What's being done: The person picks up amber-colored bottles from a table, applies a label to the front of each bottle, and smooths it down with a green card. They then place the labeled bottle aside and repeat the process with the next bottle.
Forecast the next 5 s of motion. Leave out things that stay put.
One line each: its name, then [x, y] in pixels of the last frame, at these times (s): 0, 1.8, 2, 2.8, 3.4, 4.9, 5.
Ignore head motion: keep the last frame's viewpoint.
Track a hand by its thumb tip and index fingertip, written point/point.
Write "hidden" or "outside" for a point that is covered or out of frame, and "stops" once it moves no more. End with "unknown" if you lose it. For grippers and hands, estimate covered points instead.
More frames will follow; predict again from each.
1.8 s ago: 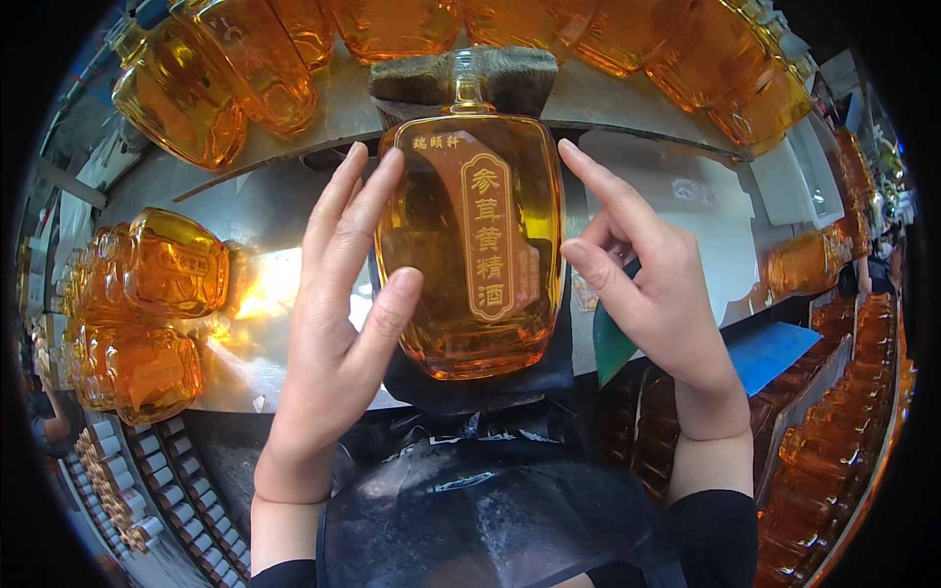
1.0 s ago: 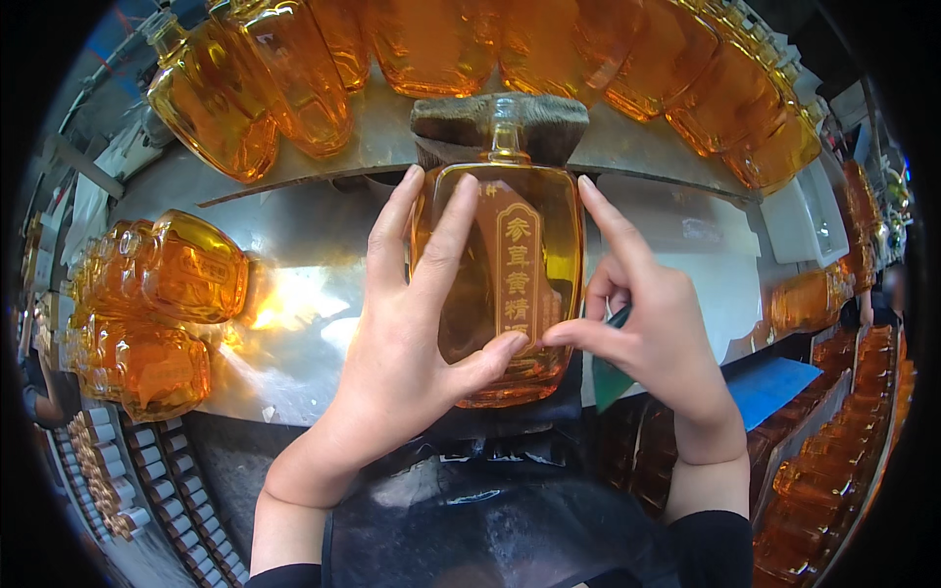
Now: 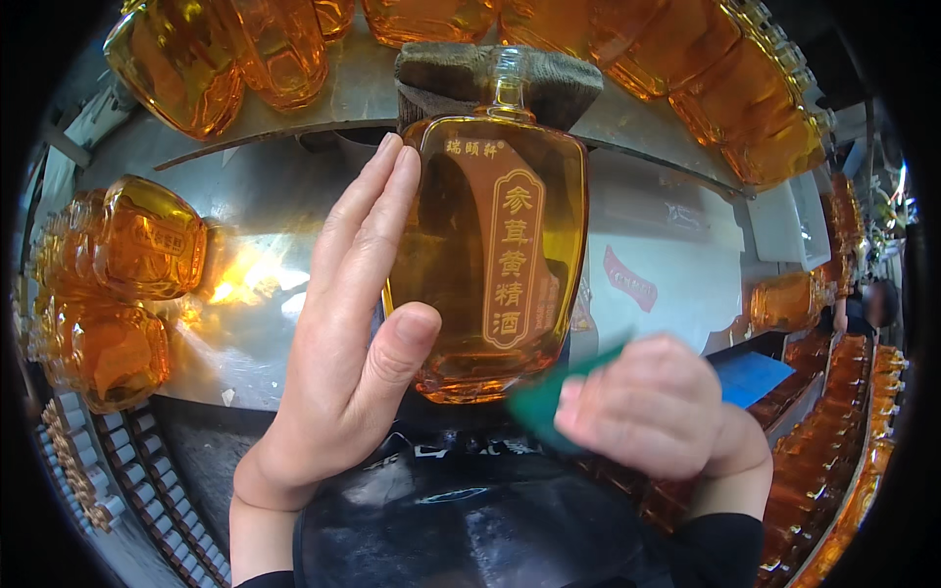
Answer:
amber bottle with gold label: [488, 247] hidden [469, 451] [423, 412] hidden hidden hidden
green card: [556, 403] hidden [684, 46] [673, 168] hidden [148, 492] [208, 538]
left hand: [449, 320]/[408, 155] [277, 515]/[229, 406] [312, 482]/[252, 366] [150, 418]/[138, 388] [155, 512]/[142, 503] unknown

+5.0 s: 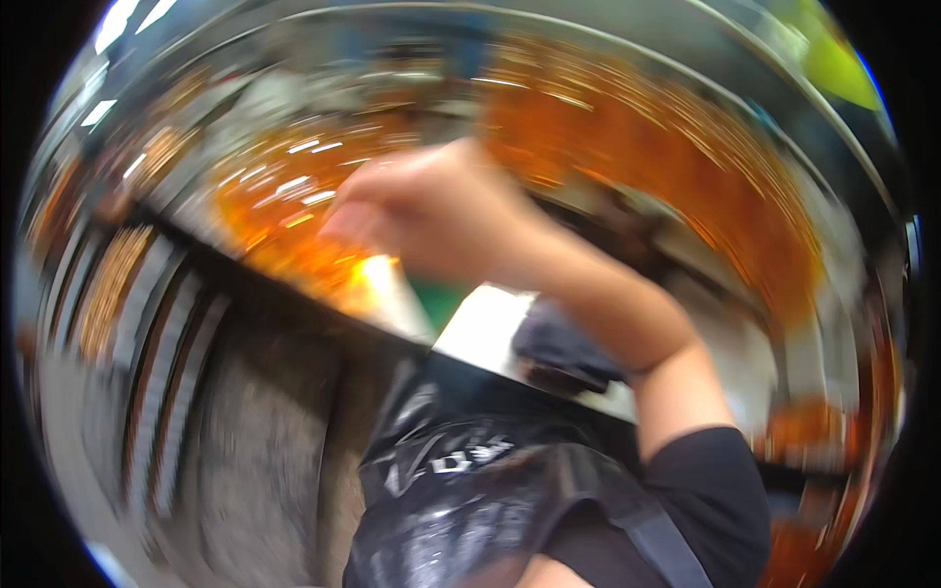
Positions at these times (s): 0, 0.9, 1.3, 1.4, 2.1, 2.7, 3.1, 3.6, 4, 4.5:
green card: [438, 300] [655, 454] [669, 459] [643, 449] [758, 414] [841, 442] [898, 343] [735, 437] [747, 455] [681, 463]
sheet of pink and gold labels: hidden [582, 98] [619, 145] [625, 145] [779, 321] [707, 384] [697, 369] [686, 371] [703, 382] [727, 392]
white used backing sheet: [727, 386] [727, 386] [727, 386] [727, 386] [787, 371] [827, 431] [869, 342] hidden hidden hidden
left hand: [103, 527]/[86, 502] [386, 79]/[399, 71] [412, 68]/[424, 64] [419, 66]/[430, 63] [778, 188]/[783, 194] [656, 341]/[655, 341] [647, 325]/[646, 311] [626, 313]/[631, 291] [635, 319]/[648, 289] [683, 333]/[687, 323]
right hand: [390, 201]/[399, 201] [671, 416]/[688, 400] [637, 426]/[639, 429] [657, 413]/[661, 415] [788, 399]/[787, 396] [874, 420]/[872, 417] [901, 271]/[894, 270] [749, 418]/[754, 423] [764, 432]/[768, 436] [689, 430]/[689, 428]

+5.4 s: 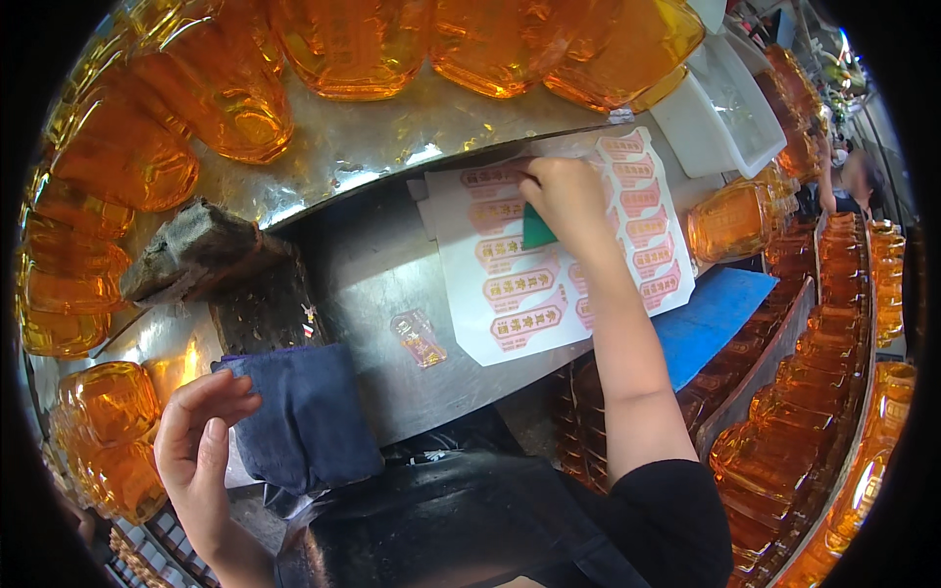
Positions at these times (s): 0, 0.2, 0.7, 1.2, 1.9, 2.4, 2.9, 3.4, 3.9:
green card: [538, 228] [565, 248] [609, 334] [596, 256] [649, 200] [661, 247] [656, 303] [567, 351] hidden
left hand: [218, 413]/[221, 373] [217, 416]/[220, 373] [220, 414]/[225, 364] [201, 407]/[203, 370] [202, 408]/[208, 368] [202, 430]/[207, 389] [207, 445]/[208, 398] [201, 447]/[201, 427] [247, 459]/[234, 449]
right hand: [525, 177]/[520, 176] [550, 182]/[545, 171] [608, 278]/[610, 269] [587, 206]/[585, 202] [646, 159]/[644, 158] [662, 201]/[661, 202] [665, 260]/[663, 261] [554, 269]/[557, 266] [378, 235]/[352, 198]

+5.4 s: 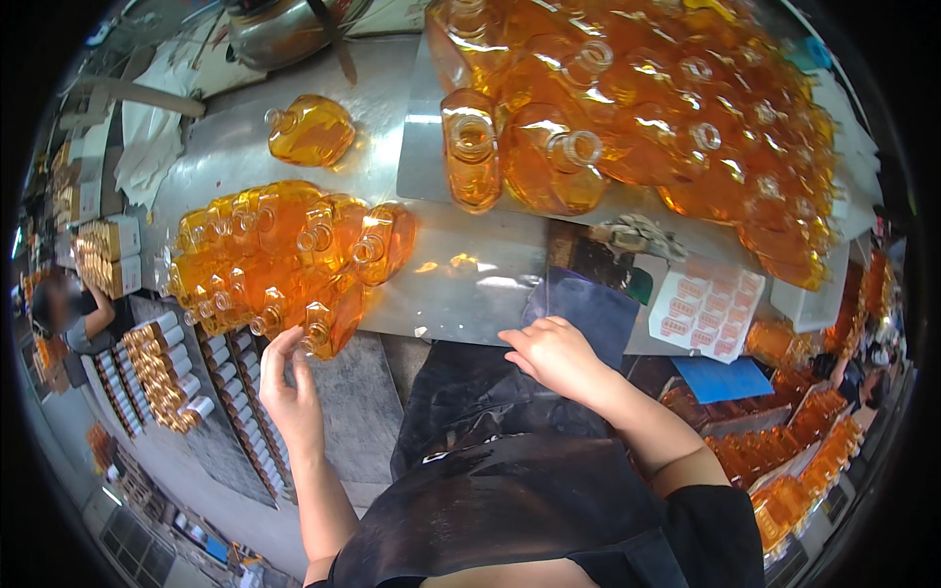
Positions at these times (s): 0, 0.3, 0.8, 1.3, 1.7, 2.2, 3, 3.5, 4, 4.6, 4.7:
amber bottle: [334, 313] [334, 313] [334, 313] [334, 313] [334, 313] [385, 327] [407, 324] [399, 323] [399, 323] hidden hidden
amber bottle: [282, 301] [282, 301] [282, 301] [282, 301] [282, 301] [290, 301] [320, 326] [321, 324] hidden hidden hidden
left hand: [298, 348]/[299, 335] [272, 393]/[271, 374] [275, 437]/[274, 422] [270, 405]/[271, 387] [274, 345]/[263, 311] [287, 309]/[279, 292] [334, 340]/[323, 325] [312, 330]/[294, 305] [367, 424]/[385, 422] outside outside
right hand: [511, 357]/[508, 341] [490, 343]/[489, 323] [529, 308]/[529, 281] [392, 276]/[381, 249] [333, 353]/[319, 322] [409, 316]/[431, 338] [403, 333]/[410, 327] [385, 361]/[404, 328] [446, 473]/[477, 459] outside outside

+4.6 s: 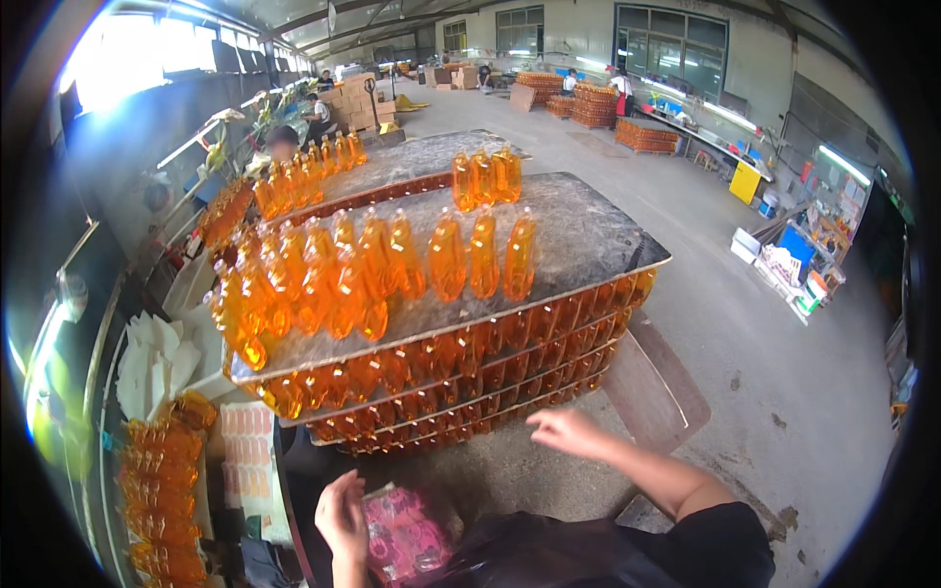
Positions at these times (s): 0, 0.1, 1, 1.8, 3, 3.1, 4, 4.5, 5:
amber bottle: [519, 257] [519, 257] [535, 258] [591, 164] [575, 160] stops
amber bottle: [482, 256] [482, 256] [508, 238] [577, 159] [557, 159] stops
amber bottle: [506, 175] [506, 175] [506, 175] [508, 178] [538, 161] stops
amber bottle: [484, 179] [484, 179] [484, 179] [487, 186] [519, 166] stops
amber bottle: [463, 182] [463, 182] [463, 182] [463, 182] [463, 182] [463, 182] [463, 182] [485, 216] hidden
left hand: [347, 485]/[351, 474] [381, 426]/[388, 414] [483, 159]/[488, 146] [508, 154]/[501, 150] [535, 150]/[528, 128] [535, 149]/[523, 125] [439, 156]/[441, 140] [393, 254]/[397, 215] [400, 248]/[406, 220]
right hand: [532, 438]/[529, 425] [560, 363]/[559, 354] [506, 217]/[516, 211] [573, 145]/[576, 140] [559, 134]/[555, 130] [559, 134]/[557, 130] [473, 148]/[466, 126] [485, 193]/[482, 185] [443, 246]/[434, 221]

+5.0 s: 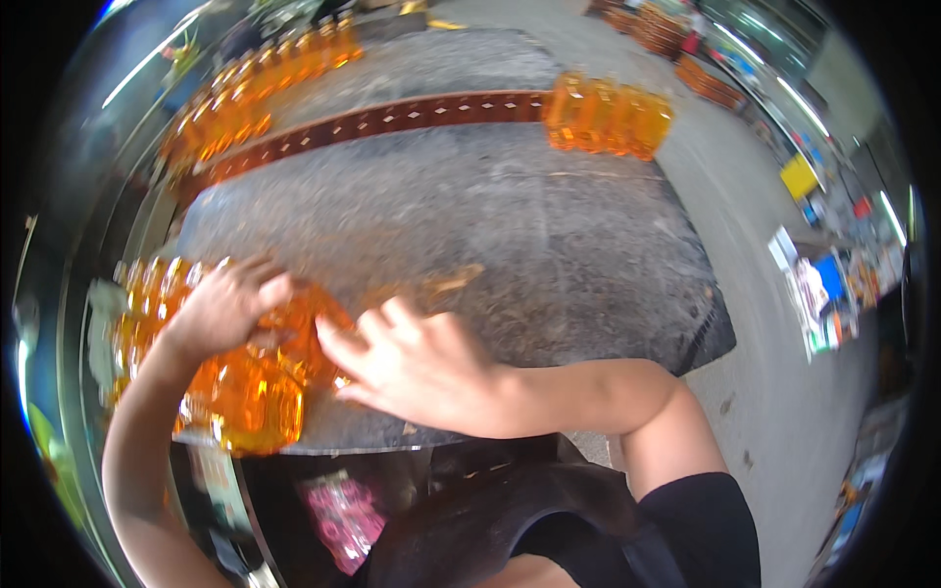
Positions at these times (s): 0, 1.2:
amber bottle: [309, 331] [653, 156]
amber bottle: [257, 353] [621, 163]
left hand: [295, 336]/[304, 280] [645, 136]/[633, 112]
right hand: [361, 371]/[343, 319] [668, 139]/[672, 129]

